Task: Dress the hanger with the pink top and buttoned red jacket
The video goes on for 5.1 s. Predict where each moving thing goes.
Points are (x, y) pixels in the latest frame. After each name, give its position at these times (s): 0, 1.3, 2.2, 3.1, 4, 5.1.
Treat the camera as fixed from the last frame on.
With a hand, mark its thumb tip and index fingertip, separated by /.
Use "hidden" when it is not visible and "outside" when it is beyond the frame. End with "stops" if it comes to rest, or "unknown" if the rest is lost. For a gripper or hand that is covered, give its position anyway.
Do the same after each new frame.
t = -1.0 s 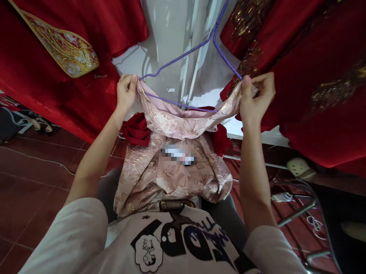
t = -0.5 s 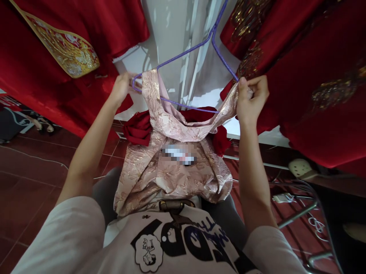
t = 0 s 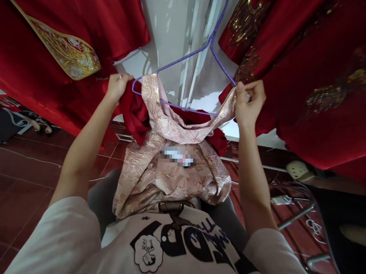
pink brocade top: (173, 164) (171, 171) stops
red buttoned jacket: (135, 114) (172, 94) (193, 93) (186, 96) stops
purple clothes hanger: (205, 59) (204, 58) (206, 48) stops
left hand: (132, 74)/(128, 82) (170, 81)/(165, 85) (180, 87)/(178, 83) (186, 109)/(187, 108) (188, 113)/(190, 113) (185, 120)/(193, 112)

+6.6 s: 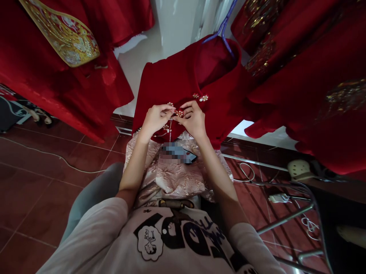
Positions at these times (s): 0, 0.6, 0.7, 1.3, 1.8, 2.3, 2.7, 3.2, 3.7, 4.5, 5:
left hand: (171, 112)/(176, 110) (171, 114)/(176, 109) (171, 114)/(175, 111) (166, 120)/(167, 116) (171, 130)/(165, 126) (166, 124)/(166, 126) (151, 121)/(150, 121) (148, 123)/(152, 123) (169, 139)/(169, 127) (164, 134)/(166, 132) (165, 134)/(168, 133)
right hand: (169, 115)/(181, 109) (176, 112)/(178, 107) (177, 112)/(177, 107) (169, 136)/(175, 136) (168, 145)/(175, 144) (174, 142)/(181, 143) (194, 138)/(197, 138) (196, 142)/(194, 139) (189, 137)/(189, 136) (190, 133)/(197, 133) (168, 132)/(177, 133)

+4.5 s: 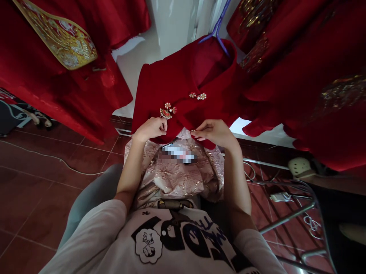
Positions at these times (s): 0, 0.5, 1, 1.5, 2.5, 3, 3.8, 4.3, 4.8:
left hand: (163, 134)/(165, 132) (164, 134)/(167, 134) (166, 134)/(167, 133) (164, 134)/(166, 133) (162, 134)/(165, 134) (167, 135)/(165, 133) (173, 138)/(167, 131) (170, 110)/(171, 110) (171, 108)/(170, 111)
right hand: (188, 133)/(195, 132) (167, 132)/(175, 133) (170, 132)/(173, 133) (170, 133)/(172, 132) (171, 133)/(172, 134) (170, 133)/(171, 134) (172, 133)/(174, 134) (178, 140)/(182, 141) (178, 143)/(182, 142)

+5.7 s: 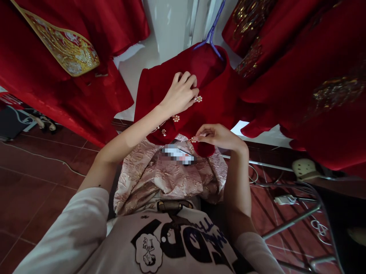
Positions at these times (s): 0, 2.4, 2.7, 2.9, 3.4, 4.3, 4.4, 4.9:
pink brocade top: (172, 174) (174, 158) (174, 161) (174, 162) (173, 160) (175, 161) (175, 164) (175, 168)
red buttoned jacket: (189, 100) (190, 82) (190, 98) (135, 127) stops
purple clothes hanger: (209, 40) (207, 53) (209, 49) (205, 52) stops
left hand: (196, 101)/(197, 101) (157, 89)/(144, 82) (136, 79)/(134, 76) (127, 115)/(135, 106) (167, 75)/(163, 82) (153, 101)/(152, 108) (163, 110)/(161, 116) (204, 128)/(198, 129)
right hand: (192, 139)/(197, 139) (228, 87)/(241, 86) unknown

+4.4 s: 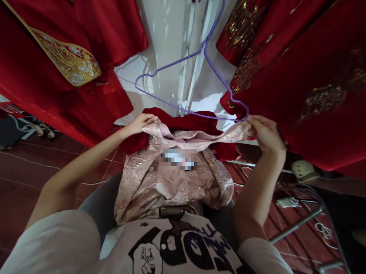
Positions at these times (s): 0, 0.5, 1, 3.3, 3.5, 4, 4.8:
red buttoned jacket: (177, 122) (177, 122) (177, 122) (177, 122) (177, 122) (133, 135) (156, 90)
purple clothes hanger: (199, 67) (199, 67) (204, 68) (204, 62) (204, 62) (203, 64) (202, 61)
left hand: (162, 116)/(160, 122) (203, 133)/(198, 134) (202, 129)/(197, 133) (137, 84)/(136, 98) (160, 70)/(149, 86) (147, 121)/(141, 115) (152, 50)/(145, 59)
right hand: (244, 117)/(247, 119) (230, 126)/(232, 128) (261, 109)/(259, 111) (246, 81)/(247, 89) (244, 83)/(246, 90) (243, 82)/(246, 89) (241, 87)/(242, 94)

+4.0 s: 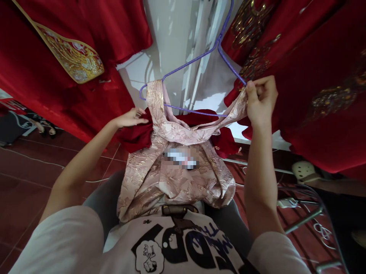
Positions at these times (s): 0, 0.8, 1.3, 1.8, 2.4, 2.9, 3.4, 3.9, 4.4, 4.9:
pink brocade top: (176, 164) (176, 166) (173, 175) stops
red buttoned jacket: (136, 134) (161, 88) (178, 101) (184, 95) (194, 97) (191, 100) (188, 98) stops
purple clothes hanger: (210, 62) (211, 59) (212, 53) stops
left hand: (150, 120)/(143, 113) (157, 47)/(151, 56) (182, 80)/(170, 84) (179, 80)/(172, 84) (189, 84)/(183, 84) (184, 104)/(182, 96) (184, 108)/(183, 102) (187, 108)/(187, 105) (192, 114)/(193, 114) (192, 114)/(195, 113)
right hand: (249, 81)/(251, 88) (246, 87)/(247, 94) (219, 90)/(229, 97) (227, 89)/(234, 82) (207, 82)/(215, 98) (208, 97)/(205, 99) (199, 105)/(196, 101) (199, 107)/(200, 103) (198, 108)/(195, 102) (195, 110)/(196, 99)

